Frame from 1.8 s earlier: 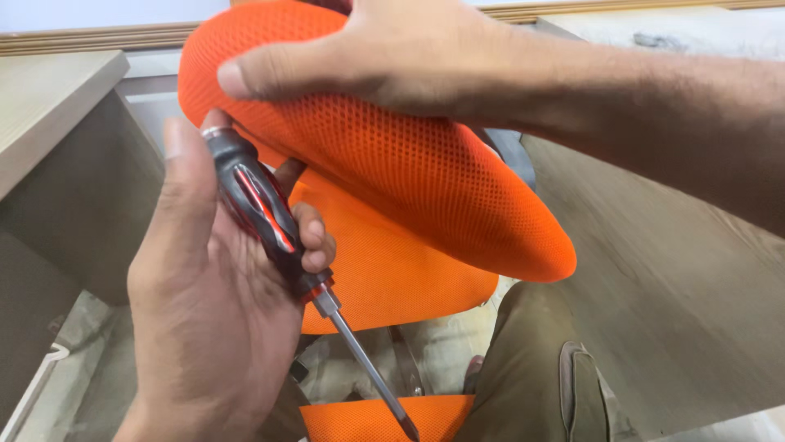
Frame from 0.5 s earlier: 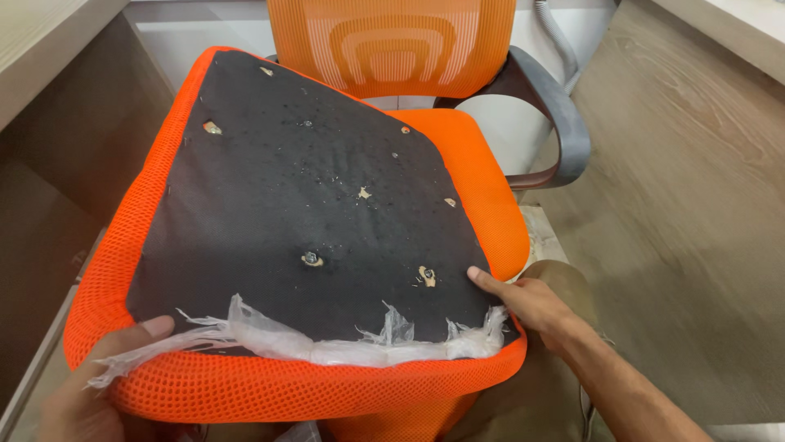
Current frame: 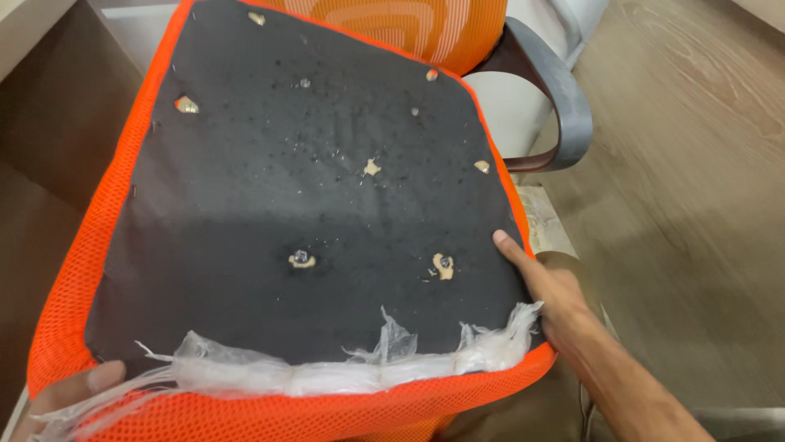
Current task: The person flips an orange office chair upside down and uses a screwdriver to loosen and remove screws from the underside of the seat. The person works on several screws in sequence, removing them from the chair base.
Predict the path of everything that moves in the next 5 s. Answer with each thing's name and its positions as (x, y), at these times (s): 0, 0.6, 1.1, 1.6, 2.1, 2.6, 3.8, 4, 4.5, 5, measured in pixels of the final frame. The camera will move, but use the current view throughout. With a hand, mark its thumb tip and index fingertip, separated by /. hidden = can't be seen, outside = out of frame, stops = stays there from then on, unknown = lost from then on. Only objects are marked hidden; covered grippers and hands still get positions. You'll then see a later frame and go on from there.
orange seat cushion with black underside: (300, 221) (409, 229) (415, 207) (411, 267) (417, 306) (393, 327) (398, 218) stops
black and red screwdriver: hidden (235, 422) (229, 367) (175, 393) outside outside (183, 281) (305, 249) (417, 200) (421, 204)
orange office chair with grey armrests: (392, 55) (392, 55) (392, 55) (392, 55) (647, 271) (396, 110) stops
left hand: (89, 332)/(120, 317) (230, 330)/(250, 336) (234, 311)/(227, 300) (206, 333)/(180, 332) (236, 398)/outside (164, 424)/(217, 406) (185, 246)/(166, 237) (317, 207)/(307, 182) (400, 223)/(393, 190) (375, 309)/(361, 261)
right hand: (504, 241)/(514, 276) (564, 238)/(593, 272) (555, 244)/(587, 272) (592, 264)/(632, 266) (617, 296)/(645, 282) (557, 349)/(538, 370) (439, 266)/(454, 250) (349, 276)/(356, 238) (402, 204)/(406, 193) (411, 206)/(423, 201)

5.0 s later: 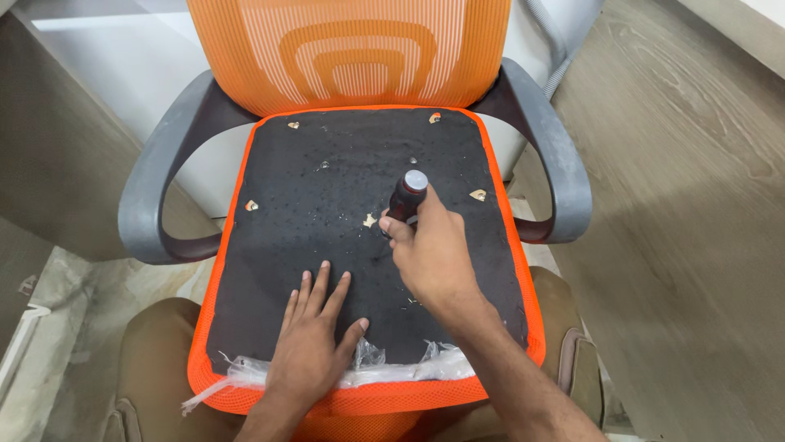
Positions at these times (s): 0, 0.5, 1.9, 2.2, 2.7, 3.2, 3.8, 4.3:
orange seat cushion with black underside: (365, 246) (365, 246) (365, 246) (365, 246) (367, 236) (364, 256) (362, 289) (354, 338)
black and red screwdriver: (397, 215) (397, 212) (405, 215) (402, 212) (395, 208) (416, 219) (419, 255) (478, 220)
left hand: (364, 322)/(344, 271) (365, 328)/(345, 275) (365, 339)/(343, 277) (367, 343)/(343, 279) (349, 417)/(349, 299) (329, 401)/(357, 323) outside/(360, 377) outside
right hand: (386, 220)/(400, 211) (382, 221)/(403, 210) (398, 219)/(409, 211) (396, 215)/(407, 207) (388, 212)/(399, 205) (404, 216)/(420, 207) (400, 243)/(431, 236) (463, 190)/(486, 195)

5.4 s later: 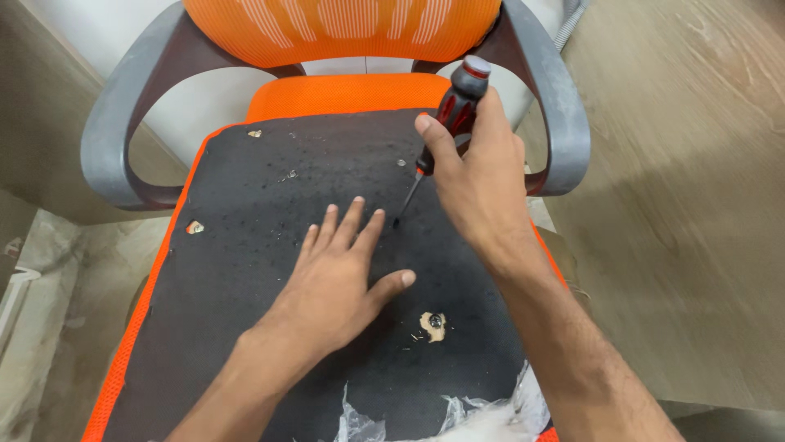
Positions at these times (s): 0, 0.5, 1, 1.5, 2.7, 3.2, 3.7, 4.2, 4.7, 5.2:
orange seat cushion with black underside: (350, 276) (354, 269) (348, 278) (343, 276) (369, 271) (387, 268) (379, 265) stops
black and red screwdriver: (438, 141) (527, 106) (520, 136) (499, 146) (340, 149) (291, 142) (229, 158) (216, 162) (213, 158) (203, 158)
left hand: (400, 281)/(370, 214) (421, 274)/(390, 216) (457, 275)/(431, 223) (315, 221)/(270, 185) (240, 236)/(190, 231) (226, 236)/(205, 264) (231, 240)/(231, 230) (243, 235)/(235, 233) stops
right hand: (421, 120)/(452, 113) (512, 88)/(542, 81) (505, 114)/(538, 109) (486, 129)/(513, 110) (336, 136)/(347, 130) (281, 124)/(298, 120) (207, 142)/(236, 137) (191, 149)/(221, 134) (189, 156)/(212, 132) (169, 156)/(195, 129)

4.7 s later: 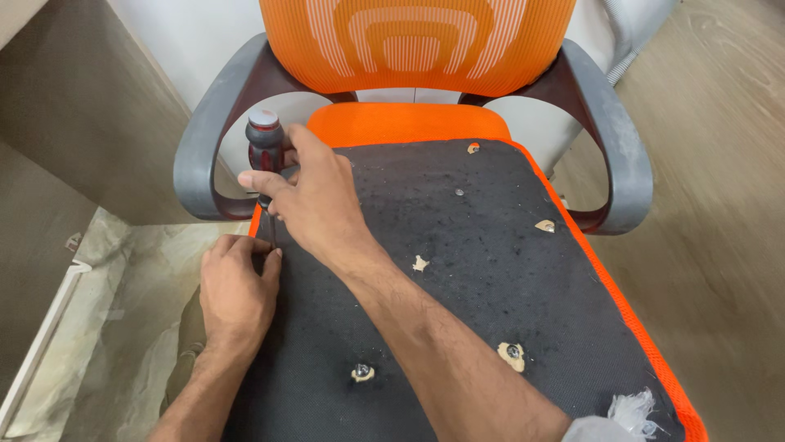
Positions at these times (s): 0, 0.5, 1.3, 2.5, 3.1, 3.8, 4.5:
black and red screwdriver: (266, 178) (256, 178) (249, 181) (275, 179) stops
right hand: (245, 176)/(266, 152) (227, 176)/(251, 148) (224, 191)/(252, 162) (256, 179)/(280, 140) (258, 180)/(282, 146) (246, 182)/(277, 155) (247, 182)/(274, 138)

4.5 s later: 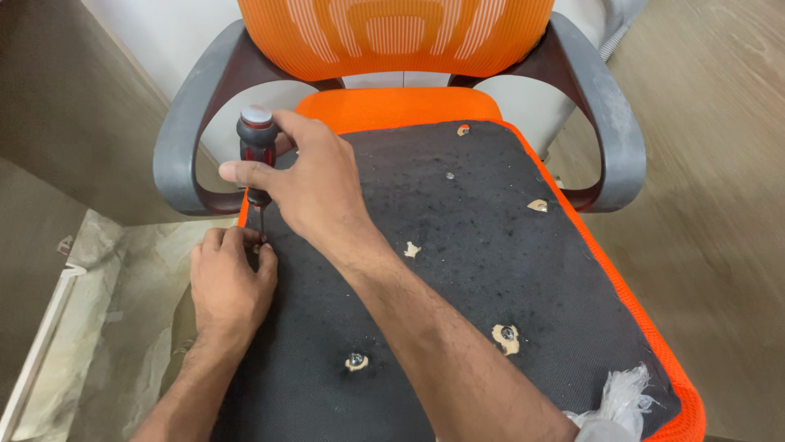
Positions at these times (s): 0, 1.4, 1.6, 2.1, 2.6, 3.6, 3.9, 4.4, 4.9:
black and red screwdriver: (259, 176) (263, 176) (263, 174) (264, 175) (275, 183) (273, 180) stops
right hand: (229, 175)/(256, 129) (235, 172)/(264, 158) (238, 159)/(261, 131) (240, 165)/(263, 142) (249, 165)/(278, 143) (245, 173)/(279, 159) (239, 173)/(272, 143) (240, 174)/(262, 155) (239, 162)/(262, 134)

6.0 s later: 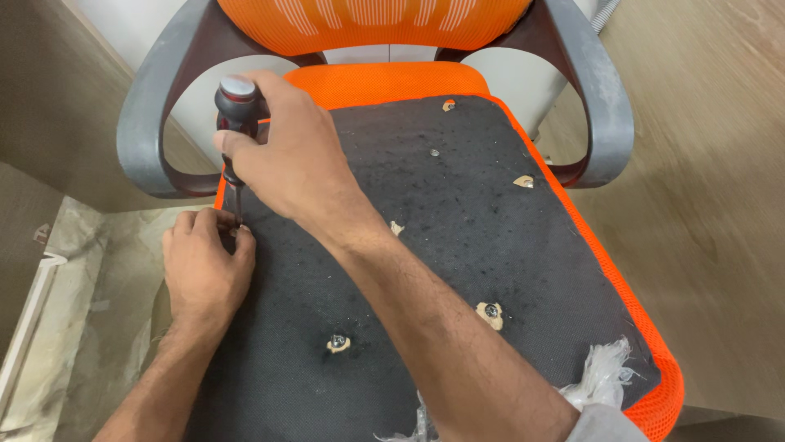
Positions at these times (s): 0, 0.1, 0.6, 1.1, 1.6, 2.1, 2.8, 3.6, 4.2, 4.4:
black and red screwdriver: (235, 152) (235, 152) (237, 155) (244, 154) (247, 147) (244, 150) (248, 151) (237, 151) (258, 156) (246, 157)
right hand: (197, 132)/(224, 101) (201, 147)/(228, 129) (208, 141)/(231, 118) (208, 126)/(241, 113) (228, 121)/(250, 89) (221, 121)/(246, 92) (216, 125)/(253, 122) (218, 136)/(230, 88) (227, 143)/(265, 107) (224, 142)/(248, 110)

